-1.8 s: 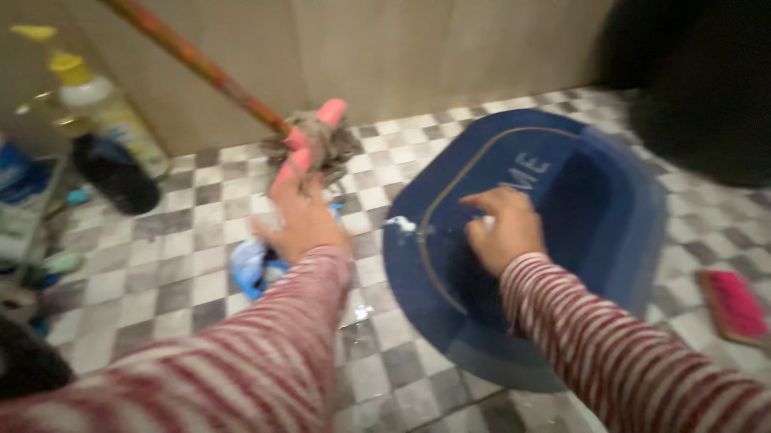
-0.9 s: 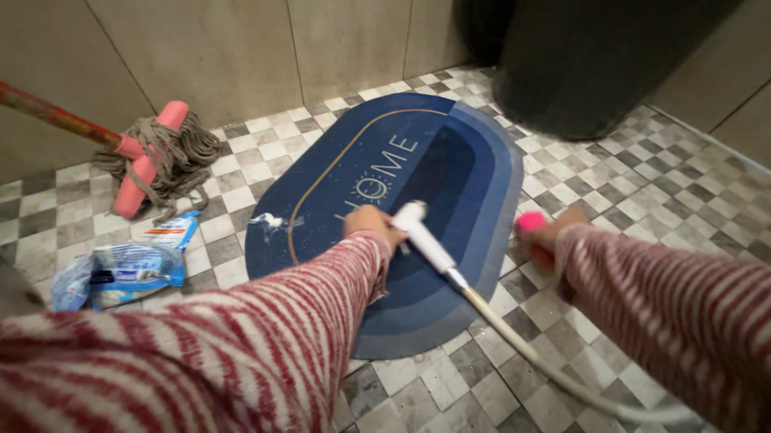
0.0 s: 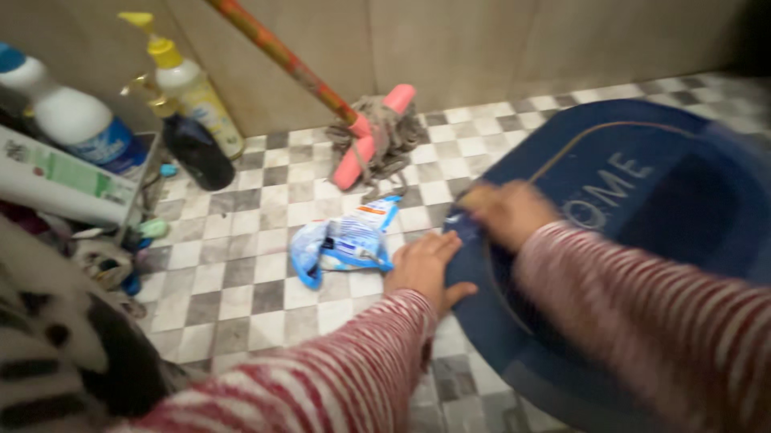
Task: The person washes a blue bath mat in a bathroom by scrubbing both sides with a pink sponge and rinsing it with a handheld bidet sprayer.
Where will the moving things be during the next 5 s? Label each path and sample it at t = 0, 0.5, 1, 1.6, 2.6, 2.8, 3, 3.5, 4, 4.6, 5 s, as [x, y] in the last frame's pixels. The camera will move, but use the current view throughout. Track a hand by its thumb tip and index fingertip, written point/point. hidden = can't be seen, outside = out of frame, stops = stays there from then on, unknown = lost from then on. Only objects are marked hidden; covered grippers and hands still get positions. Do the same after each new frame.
blue oval HOME bath mat: [620, 253] [606, 240] [594, 237] [615, 255] [606, 273] [603, 270] [615, 272] [609, 270] [621, 266] [560, 255] [558, 251]
pink scrubbing sponge brush with tan back: [477, 204] [477, 198] [443, 198] [455, 260] [523, 375] [686, 409] [598, 363] [744, 397] [721, 376] [651, 295] [527, 329]
left hand: [476, 294]/[457, 240] [477, 297]/[425, 216] [476, 294]/[416, 213] [406, 252]/[414, 227] [463, 275]/[433, 266] [466, 277]/[431, 260] [473, 281]/[431, 260] [514, 306]/[463, 290] [501, 295]/[485, 291] [432, 293]/[390, 252] [437, 292]/[400, 252]
right hand: [476, 214]/[466, 203] [483, 214]/[479, 207] [445, 213]/[442, 204] [452, 286]/[447, 258] [509, 395]/[513, 347] [628, 400]/[641, 369] [572, 360]/[605, 360] [715, 385]/[737, 352] [726, 383]/[738, 355] [639, 290]/[634, 265] [535, 352]/[528, 325]

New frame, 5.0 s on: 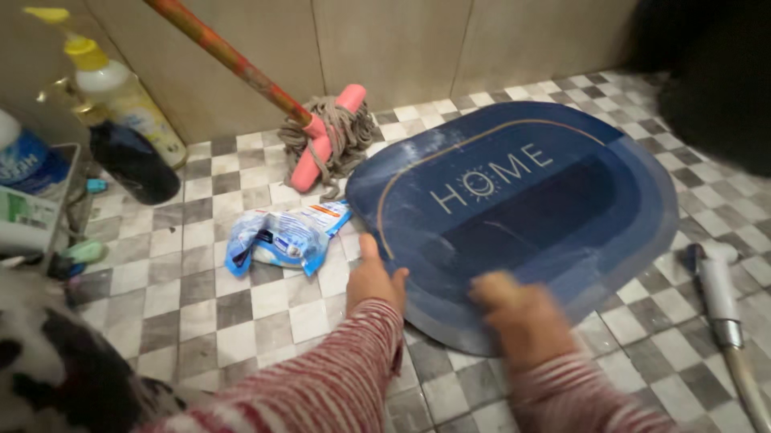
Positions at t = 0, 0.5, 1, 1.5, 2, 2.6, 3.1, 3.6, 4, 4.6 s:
blue oval HOME bath mat: [511, 223] [510, 214] [513, 209] [509, 218] [518, 214] [520, 219] [520, 210] [557, 207] [526, 239] [515, 251]
pink scrubbing sponge brush with tan back: [494, 292] [409, 242] [383, 226] [556, 163] [417, 200] [462, 265] [604, 244] [575, 254] [541, 243] [615, 267]
left hand: [407, 275]/[368, 240] [358, 236]/[354, 257] [366, 240]/[358, 258] [366, 241]/[356, 260] [365, 240]/[359, 262] [421, 273]/[375, 240] [398, 236]/[369, 221] [518, 269]/[438, 218] [383, 237]/[394, 199] [433, 270]/[404, 214]
right hand: [499, 316]/[491, 293] [407, 264]/[398, 235] [380, 251]/[367, 222] [552, 171]/[555, 155] [414, 216]/[403, 196] [461, 297]/[454, 260] [597, 253]/[598, 228] [575, 266]/[583, 233] [534, 255]/[543, 221] [584, 272]/[593, 255]

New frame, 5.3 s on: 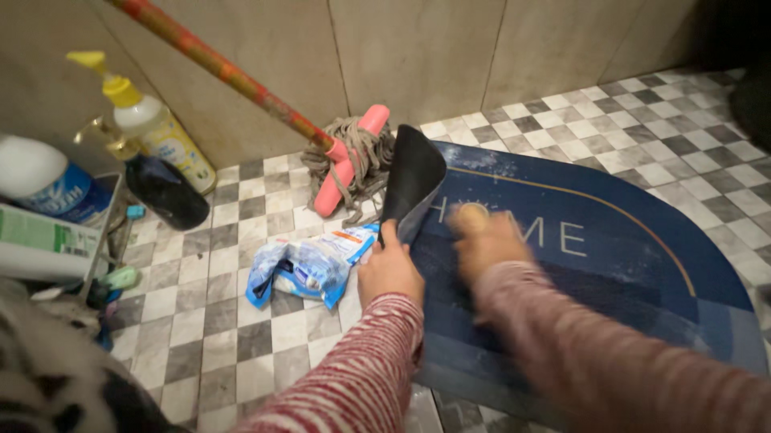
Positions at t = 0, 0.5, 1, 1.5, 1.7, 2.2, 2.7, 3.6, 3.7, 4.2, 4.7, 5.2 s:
blue oval HOME bath mat: [560, 277] [546, 273] [557, 274] [553, 283] [559, 284] [562, 292] [564, 285] [621, 300] [620, 298] [586, 296] [564, 282] [571, 283]
pink scrubbing sponge brush with tan back: [470, 220] [517, 161] [641, 193] [696, 239] [580, 267] [753, 327] [574, 273] [535, 268] [489, 275] [435, 240] [553, 180] [470, 190]
left hand: [408, 249]/[393, 225] [404, 253]/[388, 231] [408, 251]/[394, 236] [425, 276]/[401, 233] [437, 280]/[407, 229] [447, 267]/[414, 212] [443, 195]/[430, 205] [457, 248]/[457, 259] [421, 267]/[415, 272] [403, 276]/[387, 282] [414, 272]/[389, 277] [411, 272]/[388, 281]
right hand: [466, 246]/[463, 223] [508, 176]/[522, 159] [619, 204]/[656, 189] [677, 250]/[696, 229] [571, 298]/[569, 281] [736, 344]/outside [565, 295]/[593, 252] [527, 288]/[548, 266] [472, 294]/[500, 255] [436, 246]/[435, 227] [539, 180]/[552, 185] [462, 192]/[472, 176]

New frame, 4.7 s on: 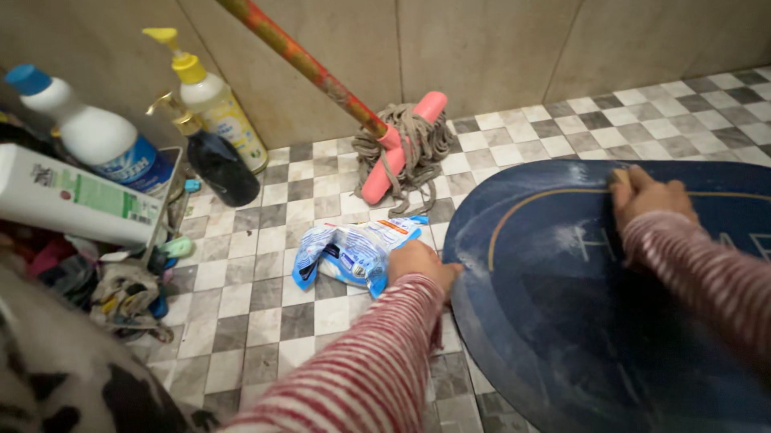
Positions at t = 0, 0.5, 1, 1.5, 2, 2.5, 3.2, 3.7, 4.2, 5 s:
blue oval HOME bath mat: [632, 295] [639, 296] [680, 310] [674, 316] [674, 313] [677, 308] [680, 305] [685, 307] [660, 301] [660, 301]
pink scrubbing sponge brush with tan back: [622, 182] [529, 187] [550, 283] [492, 348] [550, 401] [581, 411] [602, 317] [565, 235] [706, 163] outside
left hand: [461, 269]/[434, 272] [458, 268]/[434, 276] [448, 266]/[438, 273] [478, 281]/[444, 291] [491, 284]/[472, 271] [491, 287]/[465, 272] [486, 278]/[449, 244] [560, 330]/[515, 215] [589, 311]/[533, 192] [591, 311]/[536, 194]
right hand: [606, 181]/[620, 187] [521, 189]/[532, 172] [534, 297]/[537, 265] [488, 377]/[502, 321] [564, 415]/[586, 398] [591, 428]/[607, 380] [593, 351]/[616, 326] [552, 254]/[559, 220] [679, 159]/[663, 165] [770, 178]/outside

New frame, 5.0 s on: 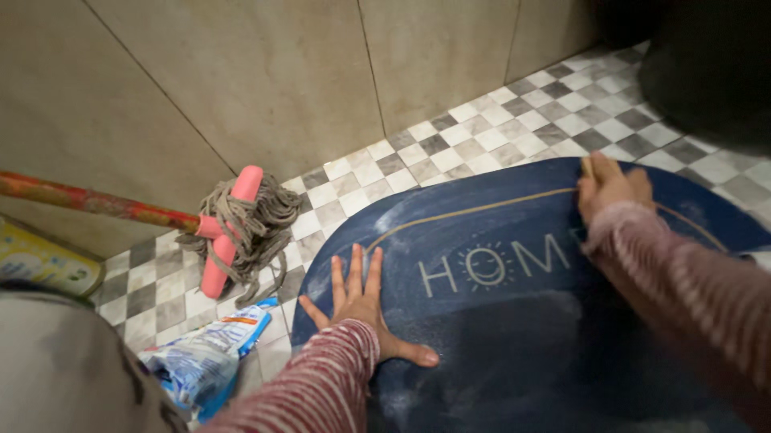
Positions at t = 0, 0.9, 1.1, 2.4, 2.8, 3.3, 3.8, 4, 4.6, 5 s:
pink scrubbing sponge brush with tan back: [592, 171] [605, 302] [748, 368] outside [766, 357] [597, 382] outside outside outside [757, 377]
left hand: [431, 370]/[371, 250] outside/[477, 321] outside/[478, 327] outside/[517, 348] outside/[521, 352] outside/[523, 349] outside/[526, 326] [576, 422]/[525, 314] stops
right hand: [573, 179]/[586, 167] [594, 341]/[612, 322] [723, 393]/[722, 350] outside [750, 360]/[763, 320] [587, 399]/[608, 344] outside [770, 347]/outside outside [750, 386]/outside

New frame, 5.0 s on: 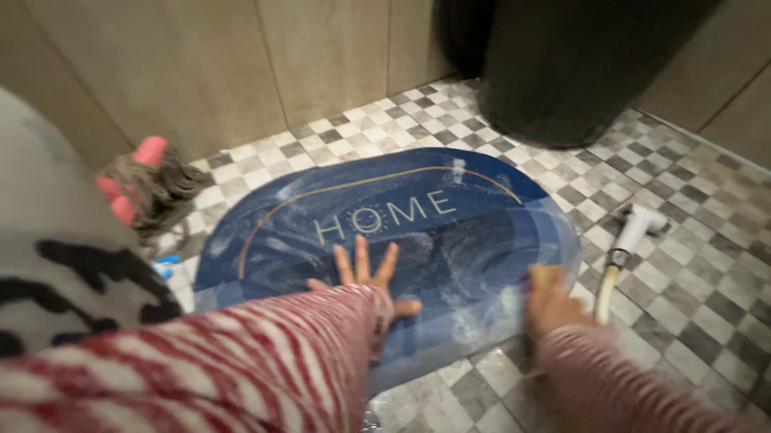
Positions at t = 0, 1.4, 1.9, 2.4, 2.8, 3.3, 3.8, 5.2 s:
pink scrubbing sponge brush with tan back: [542, 281] [674, 286] stops
white handheld bidet sprayer: [632, 232] [562, 130] [250, 203] [123, 332] [145, 340] [207, 290] [181, 299] [180, 285]
left hand: [426, 312]/[394, 243] [390, 323]/[378, 262] [262, 314]/[242, 276] [240, 300]/[223, 266] [243, 337]/[208, 282] [259, 343]/[210, 279] [255, 344]/[206, 281] [263, 339]/[208, 280]
right hand: [535, 284]/[556, 275] [546, 198]/[556, 212] [279, 226]/[329, 208] [230, 332]/[280, 330] [221, 341]/[264, 331] [258, 292]/[292, 299] [241, 297]/[269, 302] [238, 280]/[278, 297]

